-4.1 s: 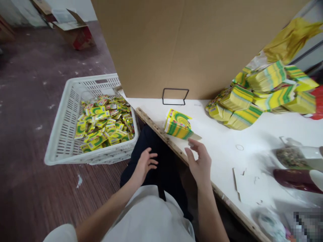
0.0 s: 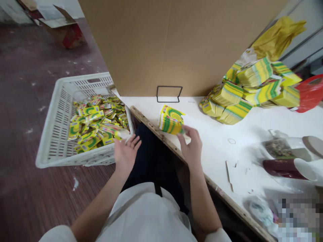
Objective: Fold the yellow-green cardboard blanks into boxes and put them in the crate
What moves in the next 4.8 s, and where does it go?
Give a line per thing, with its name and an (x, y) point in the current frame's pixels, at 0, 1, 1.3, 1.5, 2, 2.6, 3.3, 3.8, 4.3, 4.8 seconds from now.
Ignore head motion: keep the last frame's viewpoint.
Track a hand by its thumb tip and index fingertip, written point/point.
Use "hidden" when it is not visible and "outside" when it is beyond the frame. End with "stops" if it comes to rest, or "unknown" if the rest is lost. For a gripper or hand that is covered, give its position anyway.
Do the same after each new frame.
yellow-green cardboard box: (174, 114) (145, 149) (152, 152) (155, 153) (163, 156) (162, 162) (161, 159) (133, 143) hidden hidden
yellow-green cardboard box: hidden (173, 114) (173, 114) (173, 114) (173, 114) (173, 114) (173, 114) (173, 114) (176, 112) (147, 149)
left hand: (124, 138)/(132, 137) (143, 144)/(147, 143) (152, 150)/(150, 150) (148, 146)/(153, 149) (164, 172)/(164, 151) (162, 172)/(162, 149) (159, 170)/(162, 153) (142, 148)/(136, 138) (157, 153)/(157, 150) (145, 145)/(151, 135)
right hand: (178, 134)/(180, 127) (147, 165)/(152, 154) (158, 158)/(158, 159) (164, 157)/(162, 158) (169, 158)/(178, 142) (163, 164)/(159, 148) (161, 166)/(161, 153) (169, 141)/(174, 128) (179, 120)/(185, 120) (156, 159)/(159, 159)

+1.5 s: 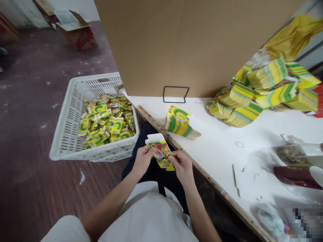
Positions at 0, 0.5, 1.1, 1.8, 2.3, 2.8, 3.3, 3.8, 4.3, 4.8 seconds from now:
yellow-green cardboard box: (160, 151) (168, 155) (166, 161) (165, 158) (139, 141) hidden hidden hidden hidden hidden
yellow-green cardboard box: (179, 114) (179, 114) (179, 114) (179, 114) (179, 114) (182, 112) (152, 147) (149, 153) (164, 151) (171, 157)
left hand: (154, 145)/(158, 148) (169, 171)/(168, 150) (167, 171)/(167, 148) (163, 168)/(167, 152) (148, 146)/(142, 136) (162, 152)/(162, 149) (151, 143)/(156, 134) (144, 144)/(153, 144) (155, 145)/(161, 144) (172, 173)/(171, 149)
right hand: (169, 156)/(167, 157) (174, 157)/(183, 141) (168, 163)/(165, 147) (165, 164)/(166, 152) (174, 140)/(180, 128) (184, 121)/(191, 120) (161, 157)/(164, 158) (150, 170)/(156, 160) (172, 156)/(167, 154) (177, 158)/(188, 141)

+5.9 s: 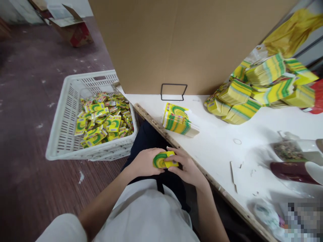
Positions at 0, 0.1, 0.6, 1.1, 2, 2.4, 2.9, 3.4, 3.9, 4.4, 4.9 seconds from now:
yellow-green cardboard box: (177, 112) (177, 112) (177, 112) (177, 112) (180, 115) (181, 114) (151, 145) (153, 148) (159, 147) (160, 161) (170, 164)
left hand: (163, 170)/(166, 155) (163, 168)/(167, 152) (141, 140)/(144, 137) (157, 147)/(157, 145) (160, 150)/(159, 149) (163, 149)/(162, 147) (148, 140)/(155, 132) (153, 146)/(159, 140) (152, 144)/(157, 142) (161, 166)/(164, 139) (167, 170)/(173, 156)
right hand: (166, 166)/(163, 160) (165, 164)/(164, 154) (183, 119)/(186, 112) (173, 126)/(178, 103) (188, 122)/(187, 122) (184, 120)/(190, 121) (161, 155)/(164, 154) (160, 161)/(165, 156) (160, 158)/(163, 152) (173, 161)/(163, 161) (170, 157)/(167, 144)

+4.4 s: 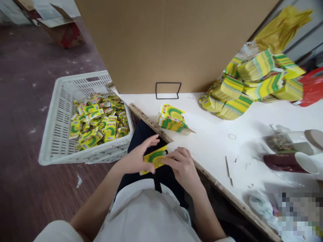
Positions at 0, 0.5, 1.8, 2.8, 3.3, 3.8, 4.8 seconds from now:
yellow-green cardboard box: (155, 159) (166, 162) (164, 152) hidden hidden hidden hidden
yellow-green cardboard box: (173, 113) (173, 113) (173, 113) (174, 113) (173, 115) (149, 146) (163, 156)
left hand: (157, 164)/(160, 138) (165, 169)/(170, 153) (162, 161)/(166, 145) (137, 139)/(137, 135) (156, 148)/(156, 139) (150, 143)/(157, 139) (165, 170)/(166, 146)
right hand: (170, 159)/(160, 159) (167, 155)/(164, 142) (167, 162)/(164, 150) (182, 121)/(186, 118) (179, 125)/(184, 122) (154, 158)/(158, 153) (167, 159)/(166, 150)

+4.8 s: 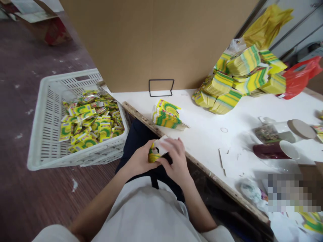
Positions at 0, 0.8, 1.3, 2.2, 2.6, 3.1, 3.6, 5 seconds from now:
yellow-green cardboard box: (169, 108) (169, 108) (169, 108) (169, 108) (167, 106) (145, 147) (141, 144) (153, 142)
left hand: (160, 165)/(160, 142) (155, 160)/(158, 143) (157, 158)/(159, 143) (145, 142)/(142, 136) (154, 145)/(154, 139) (146, 147)/(151, 135) (142, 139)/(145, 138) (151, 140)/(152, 135)
right hand: (161, 154)/(160, 145) (164, 149)/(163, 134) (159, 157)/(158, 143) (174, 116)/(175, 108) (173, 119)/(179, 109) (151, 153)/(158, 146) (142, 164)/(148, 146) (158, 149)/(159, 143)

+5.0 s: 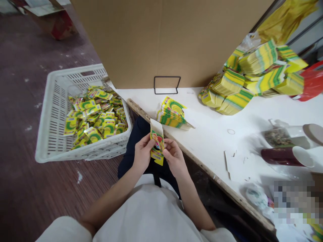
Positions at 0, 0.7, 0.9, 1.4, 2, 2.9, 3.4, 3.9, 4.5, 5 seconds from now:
yellow-green cardboard box: (157, 142) (158, 147) (160, 154) (168, 156) (164, 152) (127, 132) (98, 122) stops
yellow-green cardboard box: (175, 106) (175, 106) (175, 106) (175, 106) (175, 106) (175, 106) (174, 107) (174, 105) (145, 139) (149, 141)
left hand: (156, 139)/(156, 134) (139, 138)/(145, 124) (161, 172)/(162, 138) (167, 165)/(170, 148) (159, 159)/(162, 144) (134, 139)/(136, 130) (147, 138)/(146, 135) (153, 143)/(153, 140) (142, 136)/(151, 131) (147, 139)/(150, 133)
right hand: (162, 150)/(163, 143) (172, 152)/(164, 148) (170, 157)/(158, 154) (167, 150)/(164, 138) (168, 153)/(166, 138) (172, 140)/(175, 129) (178, 116)/(180, 109) (178, 117)/(182, 107) (152, 156)/(157, 141) (149, 157)/(153, 144)

